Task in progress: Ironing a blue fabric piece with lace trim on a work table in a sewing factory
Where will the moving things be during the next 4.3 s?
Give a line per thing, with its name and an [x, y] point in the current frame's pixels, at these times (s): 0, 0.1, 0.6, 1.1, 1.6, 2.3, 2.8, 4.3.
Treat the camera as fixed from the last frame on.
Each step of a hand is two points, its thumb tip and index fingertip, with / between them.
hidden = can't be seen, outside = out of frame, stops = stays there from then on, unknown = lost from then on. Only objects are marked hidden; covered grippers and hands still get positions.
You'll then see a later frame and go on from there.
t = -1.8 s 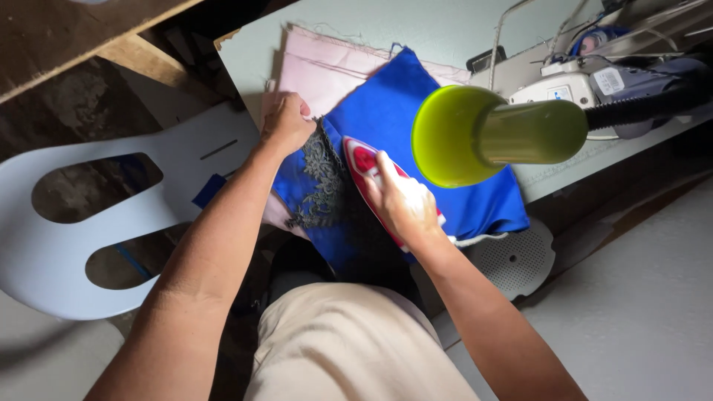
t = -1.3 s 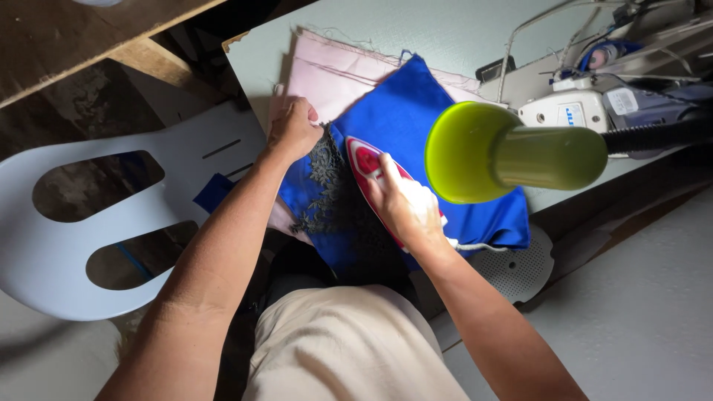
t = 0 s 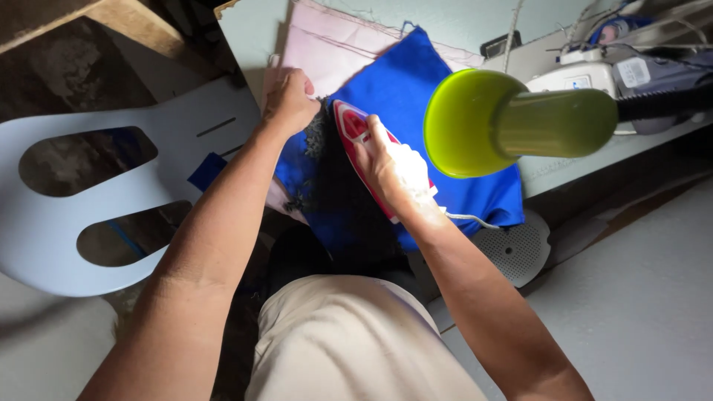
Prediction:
red and white iron: [377, 158] [388, 174] [399, 185] [478, 269] outside [673, 134] [682, 161] [682, 161]
blue fabric with black lace trim: [396, 125] [392, 123] [389, 130] [389, 181] [386, 182] [433, 229] [477, 250] [506, 329]
left hand: [313, 103]/[309, 94] [312, 104]/[309, 95] [312, 105]/[310, 96] [312, 102]/[309, 98] [298, 108]/[298, 97] [358, 189]/[356, 166] [425, 257]/[427, 228] [233, 227]/[248, 223]
right hand: [357, 148]/[372, 123] [367, 165]/[382, 138] [372, 172]/[387, 143] [459, 264]/[473, 239] [697, 201]/[671, 201] [631, 153]/[624, 152] [394, 289]/[428, 255] unknown

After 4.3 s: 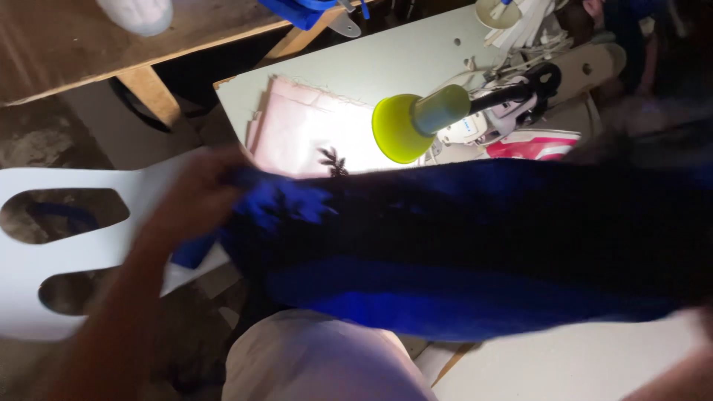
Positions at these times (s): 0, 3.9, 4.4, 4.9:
blue fabric with black lace trim: [457, 245] hidden hidden [214, 262]
folded pink cloth: [317, 136] [338, 182] [237, 205] [184, 223]

